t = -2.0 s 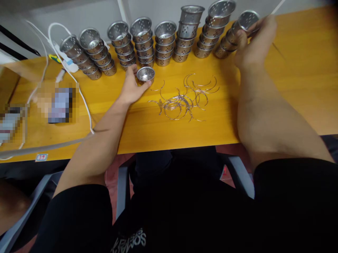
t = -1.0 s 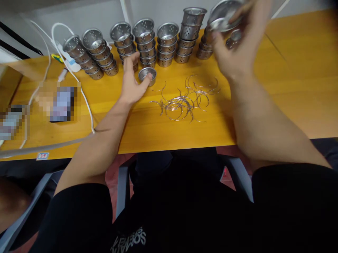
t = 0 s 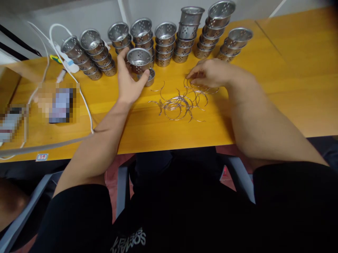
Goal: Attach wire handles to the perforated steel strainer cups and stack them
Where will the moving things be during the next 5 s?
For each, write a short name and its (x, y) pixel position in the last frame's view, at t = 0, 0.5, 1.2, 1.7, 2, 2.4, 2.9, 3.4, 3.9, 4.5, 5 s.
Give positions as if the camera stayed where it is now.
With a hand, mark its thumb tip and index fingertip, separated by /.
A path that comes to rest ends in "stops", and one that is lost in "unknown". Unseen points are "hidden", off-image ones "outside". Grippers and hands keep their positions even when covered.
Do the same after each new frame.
perforated steel strainer cup: (139, 61) (140, 64) (140, 63) (142, 65) (142, 64) (145, 66) (146, 69) (143, 71) (150, 71) (160, 77) (160, 78)
curved wire handle: hidden hidden (184, 81) (184, 82) (185, 81) (178, 73) (175, 66) (178, 59) (166, 63) (165, 66) (163, 67)
left hand: (148, 73)/(131, 47) (150, 70)/(133, 49) (153, 72)/(139, 47) (155, 72)/(140, 52) (154, 74)/(140, 55) (153, 77)/(140, 55) (157, 80)/(142, 57) (156, 78)/(142, 56) (164, 80)/(149, 54) (171, 89)/(161, 62) (171, 92)/(161, 66)
right hand: (193, 82)/(187, 79) (195, 82)/(193, 87) (194, 89)/(193, 90) (190, 93)/(195, 91) (193, 84)/(193, 81) (181, 76)/(181, 75) (168, 70)/(177, 69) (170, 63)/(181, 64) (159, 68)/(171, 67) (154, 71)/(165, 71) (156, 71)/(163, 70)

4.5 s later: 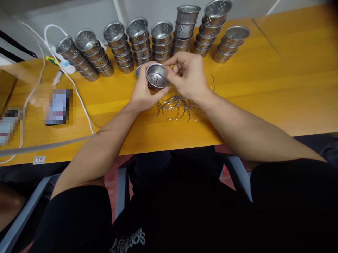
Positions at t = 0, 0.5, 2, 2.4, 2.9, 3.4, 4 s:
perforated steel strainer cup: (157, 77) (158, 78) (155, 76) (156, 76) (139, 66) (141, 66) (144, 70)
curved wire handle: (162, 66) (160, 67) (157, 73) (155, 72) (139, 63) (141, 64) (144, 67)
left hand: (169, 89)/(158, 62) (169, 92)/(159, 66) (163, 90)/(154, 65) (163, 88)/(154, 62) (150, 75)/(133, 56) (147, 74)/(137, 54) (148, 79)/(140, 60)
right hand: (151, 71)/(162, 71) (153, 71)/(160, 70) (158, 84)/(161, 82) (158, 89)/(153, 79) (162, 75)/(163, 65) (161, 76)/(162, 70) (160, 80)/(163, 77)

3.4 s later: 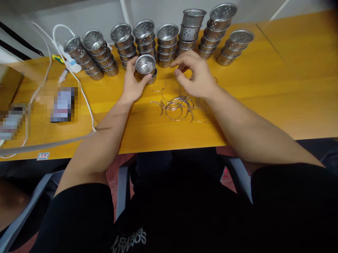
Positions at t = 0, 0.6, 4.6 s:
perforated steel strainer cup: (240, 39) (240, 39) (238, 22)
left hand: (151, 74)/(142, 54) (152, 80)/(145, 60) (157, 74)/(143, 42)
right hand: (165, 77)/(167, 71) (165, 80)/(168, 77) (173, 103)/(164, 77)

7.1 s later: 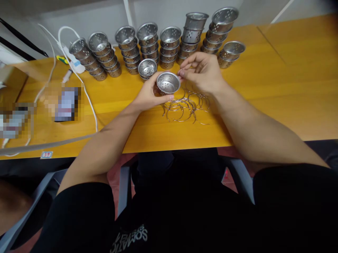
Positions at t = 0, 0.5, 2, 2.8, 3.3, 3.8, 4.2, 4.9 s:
curved wire handle: (180, 78) (179, 76) (184, 67) (171, 72) (170, 76) (168, 77) (170, 82) (168, 83)
left hand: (168, 103)/(170, 76) (169, 104)/(171, 77) (172, 94)/(164, 72) (172, 94)/(165, 72) (172, 97)/(166, 73) (175, 96)/(168, 75) (173, 96)/(168, 77) (172, 91)/(169, 75)
right hand: (180, 73)/(180, 68) (178, 74)/(178, 67) (179, 65)/(187, 69) (166, 74)/(177, 75) (163, 80)/(174, 78) (164, 80)/(168, 78) (170, 85)/(176, 83) (166, 89)/(172, 84)

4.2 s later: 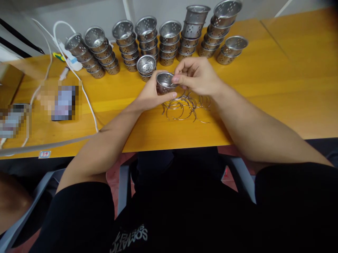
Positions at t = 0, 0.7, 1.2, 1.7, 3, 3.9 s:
perforated steel strainer cup: (166, 83) (165, 82) (164, 79) (165, 79) (145, 62) (144, 61)
curved wire handle: (169, 79) (167, 81) (166, 77) (164, 76) (146, 59) (145, 58)
left hand: (173, 94)/(168, 74) (171, 88)/(168, 72) (172, 86)/(165, 68) (172, 86)/(165, 64) (156, 70)/(141, 56) (154, 72)/(143, 59)
right hand: (169, 82)/(175, 80) (166, 87)/(171, 81) (169, 83)/(168, 82) (170, 90)/(162, 82) (172, 71)/(171, 67) (168, 74)/(173, 69)

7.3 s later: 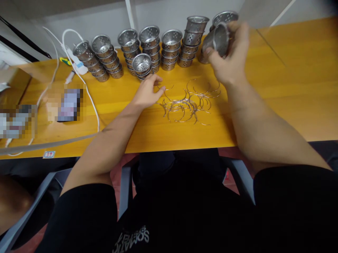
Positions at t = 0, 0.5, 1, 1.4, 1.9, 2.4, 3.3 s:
perforated steel strainer cup: (204, 63) (173, 86) (164, 80) stops
curved wire handle: hidden hidden (173, 107) (173, 104) (183, 75) (186, 75) (189, 77)
left hand: (161, 90)/(162, 82) (175, 99)/(173, 74) (173, 87)/(163, 66) (179, 89)/(166, 70) (174, 86)/(165, 65) (171, 90)/(165, 70) (174, 88)/(165, 68)

